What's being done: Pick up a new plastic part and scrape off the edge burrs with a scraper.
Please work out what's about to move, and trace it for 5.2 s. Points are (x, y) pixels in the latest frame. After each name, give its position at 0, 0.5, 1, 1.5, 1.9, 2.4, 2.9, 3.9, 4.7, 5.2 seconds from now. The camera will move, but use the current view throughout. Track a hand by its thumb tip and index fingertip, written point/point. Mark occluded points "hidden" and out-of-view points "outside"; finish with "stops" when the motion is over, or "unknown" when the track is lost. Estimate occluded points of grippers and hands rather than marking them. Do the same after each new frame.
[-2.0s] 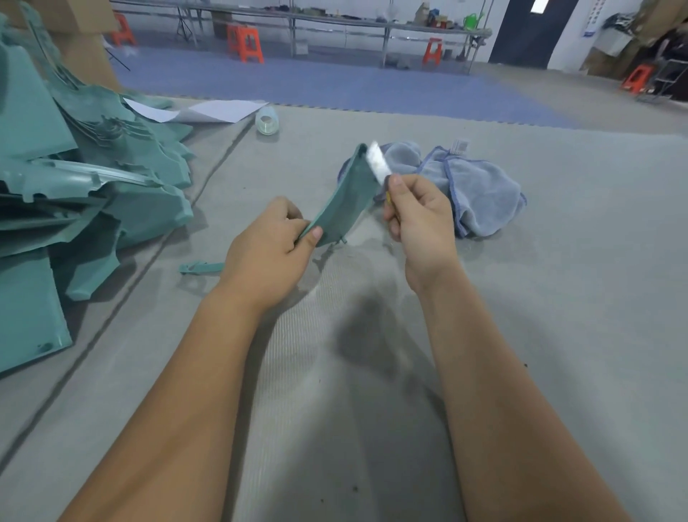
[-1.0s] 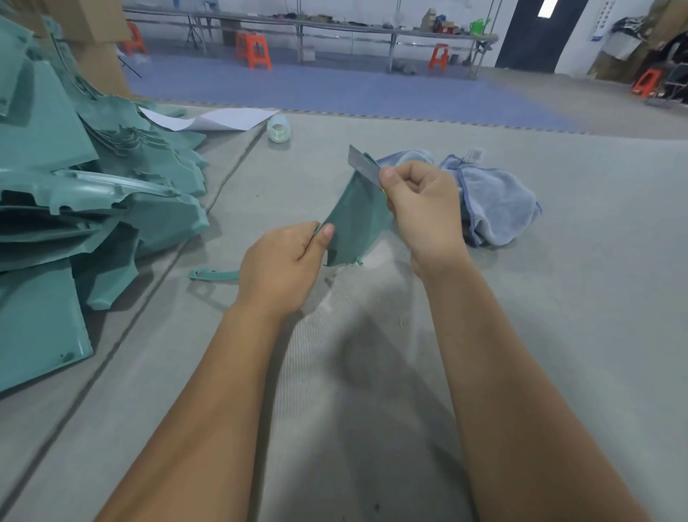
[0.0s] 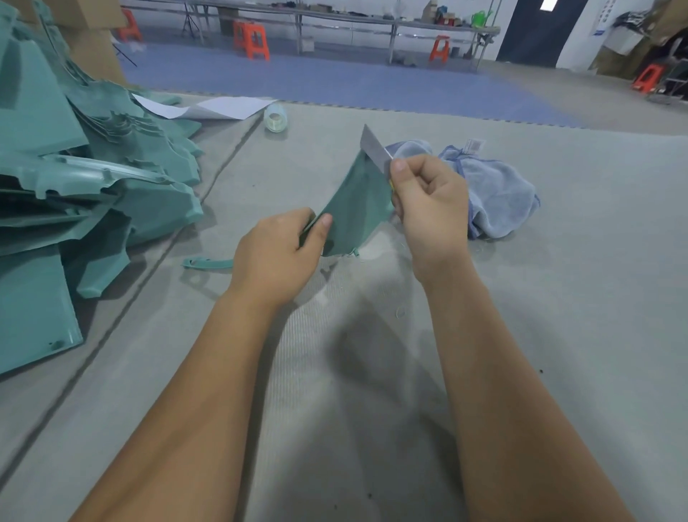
teal plastic panel with curved arm: (356, 207) (356, 185) (356, 185) (349, 205) (350, 204) (353, 204) (357, 204) (364, 182) (323, 212) (314, 181)
yellow-handled scraper: (385, 164) (344, 200) (343, 216) (363, 188) (372, 191) (381, 184) (396, 188) (466, 198) (395, 215) (396, 226)
left hand: (324, 213)/(299, 246) (321, 220)/(307, 244) (320, 217)/(305, 244) (322, 218)/(307, 252) (321, 218)/(309, 250) (321, 223)/(302, 255) (322, 229)/(299, 249) (308, 242)/(328, 199) (291, 210)/(295, 201) (314, 224)/(317, 209)
right hand: (394, 162)/(390, 183) (353, 194)/(355, 218) (345, 205)/(354, 226) (370, 183)/(368, 200) (380, 185)/(380, 199) (390, 179)/(387, 193) (404, 179)/(398, 194) (411, 201)/(445, 207) (372, 239)/(386, 225) (397, 191)/(385, 218)

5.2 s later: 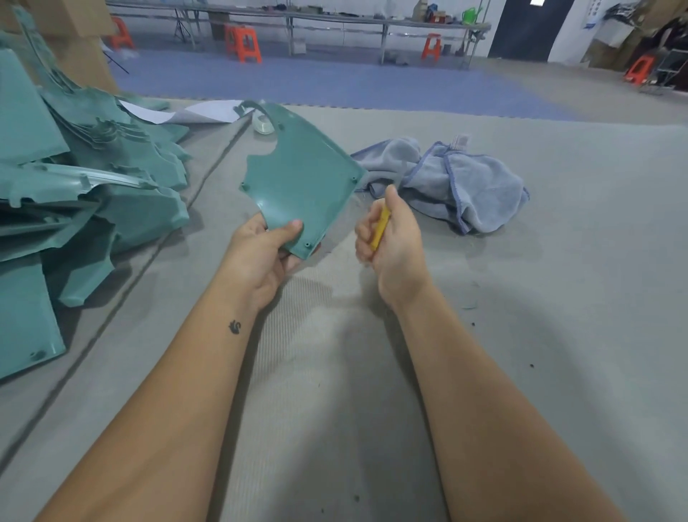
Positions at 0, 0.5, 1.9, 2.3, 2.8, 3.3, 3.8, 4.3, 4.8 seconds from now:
yellow-handled scraper: (382, 224) (324, 241) (338, 225) (317, 244) (307, 253) (313, 249) (345, 219) (353, 214) (326, 238)
left hand: (300, 225)/(302, 210) (288, 213)/(291, 207) (286, 218)/(300, 217) (280, 219)/(290, 217) (279, 221)/(290, 216) (275, 219)/(287, 207) (272, 219)/(286, 212) (278, 217)/(293, 207) (277, 218)/(295, 212)
right hand: (382, 189)/(371, 215) (326, 229)/(327, 255) (342, 219)/(345, 244) (320, 234)/(328, 259) (312, 241)/(320, 266) (316, 240)/(325, 265) (351, 213)/(349, 243) (359, 210)/(360, 234) (333, 229)/(343, 255)

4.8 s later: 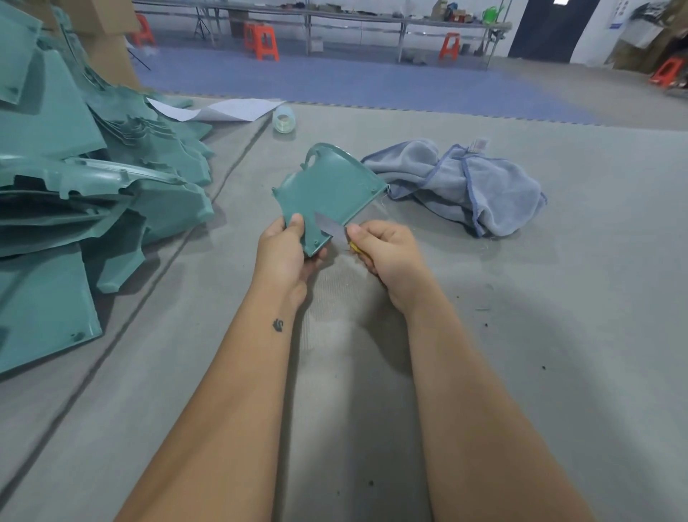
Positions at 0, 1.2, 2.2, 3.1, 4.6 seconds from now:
teal plastic panel with curved arm: (326, 192) (321, 187) (306, 185) (326, 194) (310, 187)
yellow-handled scraper: (345, 237) (387, 198) (361, 211) (418, 184) (365, 191)
left hand: (297, 217)/(315, 211) (288, 210)/(302, 200) (282, 207)/(296, 204) (294, 219)/(304, 222) (286, 219)/(294, 221)
right hand: (351, 228)/(361, 254) (387, 198)/(394, 220) (363, 205)/(376, 241) (420, 185)/(414, 210) (373, 190)/(368, 223)

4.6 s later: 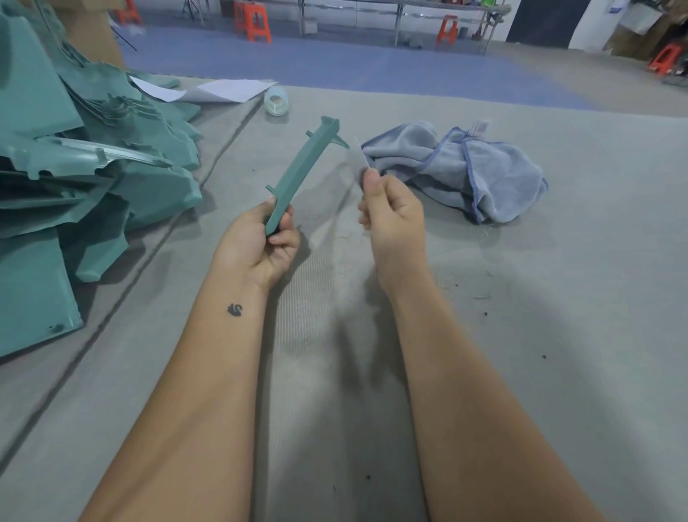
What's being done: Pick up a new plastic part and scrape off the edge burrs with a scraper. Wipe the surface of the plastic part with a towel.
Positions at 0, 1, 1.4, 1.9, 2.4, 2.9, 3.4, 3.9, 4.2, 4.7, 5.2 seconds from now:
teal plastic panel with curved arm: (303, 170) (313, 166) (348, 145) (400, 193) (440, 198) (414, 190) (325, 124) (327, 110) (332, 38) (357, 64) (405, 134)
yellow-handled scraper: (362, 172) (369, 237) (387, 244) stops
light blue towel: (460, 171) (460, 171) (460, 171) (460, 171) (460, 171) (460, 171) (453, 155) (418, 205) (411, 197) (423, 206) (471, 205)
left hand: (279, 204)/(287, 205) (283, 197)/(292, 193) (302, 193)/(299, 174) (241, 193)/(265, 196) (350, 285)/(354, 265) (319, 255)/(325, 258) (313, 218)/(319, 219) (339, 206)/(345, 204) (342, 205)/(350, 200) (347, 207)/(354, 214) (377, 257)/(378, 250)
right hand: (371, 172)/(365, 207) (391, 220)/(389, 224) (388, 182)/(394, 167) (443, 196)/(442, 174) (478, 199)/(498, 188) (491, 202)/(501, 185) (489, 164)/(511, 148) (337, 193)/(338, 202) (412, 184)/(385, 165) (348, 206)/(345, 214) (413, 183)/(420, 202)

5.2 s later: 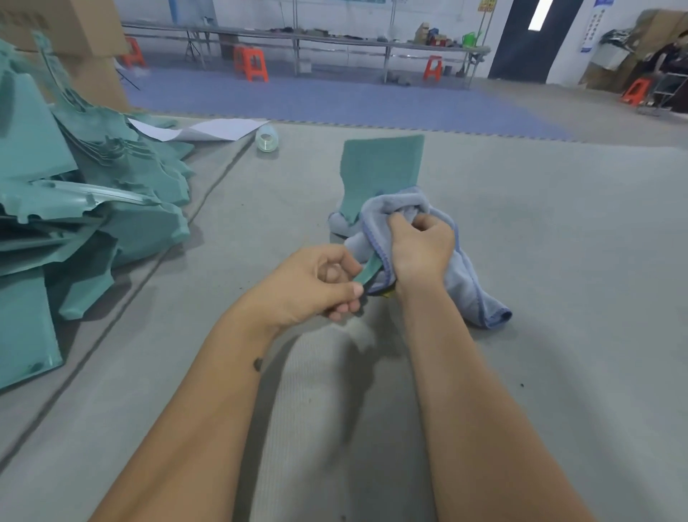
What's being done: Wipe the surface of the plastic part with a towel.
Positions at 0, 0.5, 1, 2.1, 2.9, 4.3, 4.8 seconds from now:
teal plastic panel with curved arm: (378, 174) (346, 200) (360, 197) (298, 208) (360, 243) (315, 199) (323, 202)
light blue towel: (435, 242) (440, 251) (412, 228) (368, 227) (445, 226) (424, 241) (448, 229)
left hand: (357, 289)/(357, 282) (373, 290)/(376, 294) (366, 275)/(361, 290) (333, 287)/(348, 297) (350, 294)/(364, 279) (347, 257)/(355, 269) (334, 258)/(338, 267)
right hand: (392, 217)/(398, 235) (382, 226)/(372, 243) (405, 209)/(401, 228) (296, 232)/(293, 236) (381, 177)/(390, 213) (337, 241)/(337, 232) (421, 189)/(428, 172)

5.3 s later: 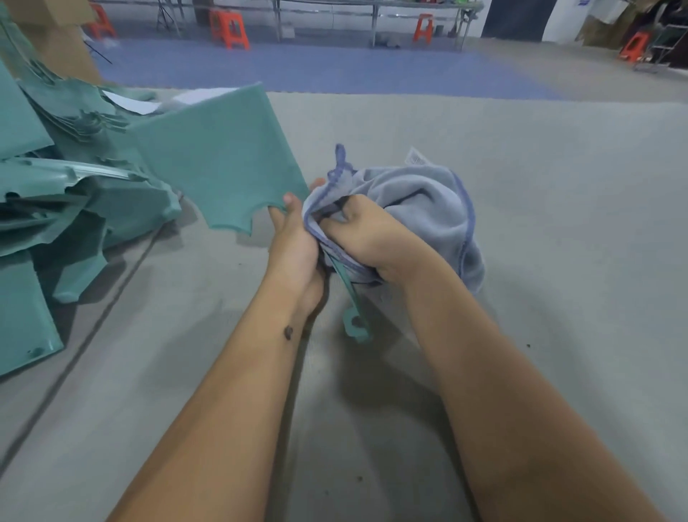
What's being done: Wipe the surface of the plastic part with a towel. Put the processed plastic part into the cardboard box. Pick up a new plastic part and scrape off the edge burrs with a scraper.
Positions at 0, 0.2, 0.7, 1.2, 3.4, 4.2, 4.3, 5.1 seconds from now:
teal plastic panel with curved arm: (228, 164) (227, 167) (209, 124) (297, 144) hidden hidden hidden hidden
light blue towel: (409, 213) (402, 214) (395, 216) (455, 211) (448, 237) (438, 185) (436, 194) (436, 194)
teal plastic panel with curved arm: (62, 173) (62, 173) (62, 173) (62, 173) (62, 173) (62, 173) (62, 173) (193, 167)
left hand: (290, 194)/(296, 200) (289, 196)/(299, 189) (258, 157)/(269, 155) (318, 190)/(327, 197) (409, 267)/(429, 275) (249, 234)/(264, 219) (211, 237)/(217, 209) (181, 220)/(182, 205)
right hand: (314, 216)/(313, 228) (310, 225)/(302, 232) (340, 287)/(338, 291) (372, 236)/(375, 241) (437, 217)/(421, 225) (308, 180)/(332, 118) (230, 183)/(226, 139) (255, 180)/(237, 175)

